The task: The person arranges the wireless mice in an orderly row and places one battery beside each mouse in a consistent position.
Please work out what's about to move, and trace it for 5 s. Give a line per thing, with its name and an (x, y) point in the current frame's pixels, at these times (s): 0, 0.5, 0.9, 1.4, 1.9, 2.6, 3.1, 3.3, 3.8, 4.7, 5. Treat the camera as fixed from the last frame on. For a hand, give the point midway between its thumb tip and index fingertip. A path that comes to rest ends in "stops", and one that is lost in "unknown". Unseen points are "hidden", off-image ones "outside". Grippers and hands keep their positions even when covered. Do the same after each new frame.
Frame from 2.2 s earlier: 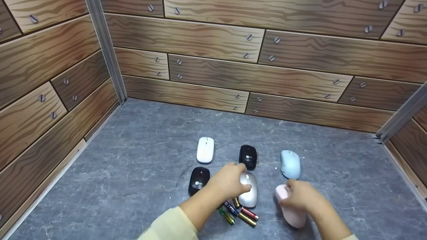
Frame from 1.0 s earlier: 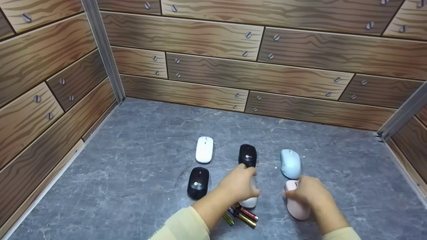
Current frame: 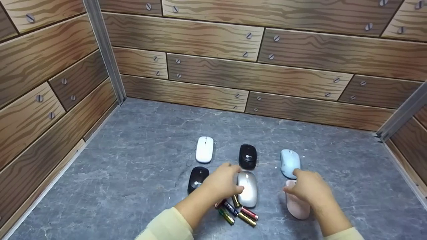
gold battery: (247, 219) (247, 219) (247, 219) (246, 219) (247, 222) (248, 223) (248, 215) (249, 209) (259, 192) (288, 159) (299, 157)
left hand: (247, 182) (237, 188) (233, 195) (239, 212) (238, 210) (239, 211) (240, 207) (242, 203) (252, 189) (271, 163) (281, 163)
right hand: (292, 183) (271, 194) (260, 206) (252, 220) (252, 223) (256, 227) (256, 219) (256, 213) (264, 193) (290, 162) (301, 161)

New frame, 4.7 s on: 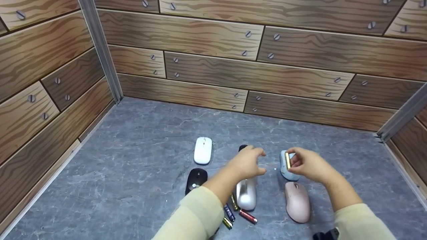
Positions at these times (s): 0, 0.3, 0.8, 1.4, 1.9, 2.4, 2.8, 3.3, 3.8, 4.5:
gold battery: (288, 161) (299, 158) (307, 166) (303, 169) stops
left hand: (271, 165) (280, 165) (281, 167) (279, 172) (277, 174) (273, 173) (262, 168) (250, 173) (240, 182) (239, 199)
right hand: (290, 164) (301, 162) (309, 169) (305, 171) (304, 168) (305, 169) (305, 164) (289, 163) (273, 177) (257, 211)

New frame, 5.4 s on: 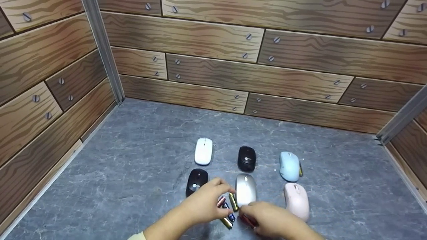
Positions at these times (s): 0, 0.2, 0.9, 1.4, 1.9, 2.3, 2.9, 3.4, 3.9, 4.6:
red battery: (249, 219) (249, 221) (251, 220) (252, 210) (256, 188) (261, 168) (261, 157) (259, 161) stops
left hand: (240, 203) (239, 203) (240, 205) (240, 202) (239, 186) (239, 168) (239, 157) (241, 158) stops
right hand: (256, 225) (257, 225) (258, 225) (259, 216) (260, 190) (265, 172) (266, 161) (262, 165) stops

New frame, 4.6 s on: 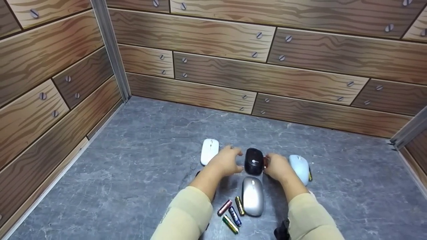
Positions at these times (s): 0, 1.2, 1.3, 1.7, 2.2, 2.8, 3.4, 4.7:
green and gold battery: (230, 225) (230, 225) (230, 225) (230, 225) (230, 225) (230, 225) (232, 231) (235, 208)
left hand: (248, 163) (244, 166) (243, 169) (242, 181) (240, 199) (240, 204) (241, 207) (233, 200)
right hand: (270, 167) (263, 169) (260, 172) (249, 191) (242, 217) (243, 226) (237, 237) (243, 212)

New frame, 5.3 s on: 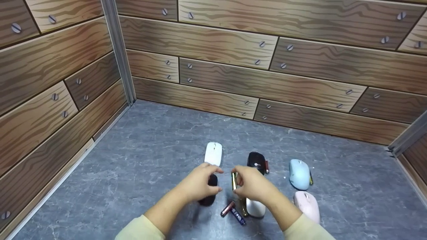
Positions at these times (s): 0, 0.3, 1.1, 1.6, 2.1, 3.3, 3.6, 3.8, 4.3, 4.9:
green and gold battery: (234, 181) (233, 169) (227, 161) (225, 158) stops
left hand: (229, 182) (223, 172) (213, 162) (213, 159) (212, 161) (219, 164) (222, 172) (223, 181) (225, 192) (226, 195)
right hand: (239, 183) (237, 172) (234, 163) (230, 162) (228, 162) (239, 167) (240, 179) (241, 187) (241, 201) (232, 211)

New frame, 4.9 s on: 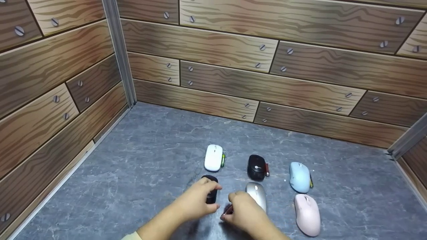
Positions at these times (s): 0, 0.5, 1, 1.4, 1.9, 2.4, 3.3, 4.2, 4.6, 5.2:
metallic pinkish-red battery: (227, 213) (223, 214) (225, 212) (226, 211) (227, 201) (222, 191) stops
left hand: (227, 198) (227, 198) (226, 198) (225, 198) (220, 192) (212, 185) (209, 185) (212, 186) (221, 189) (230, 194)
right hand: (232, 214) (229, 215) (232, 215) (234, 214) (234, 205) (230, 196) (224, 194) (229, 195) (237, 200) (244, 217)

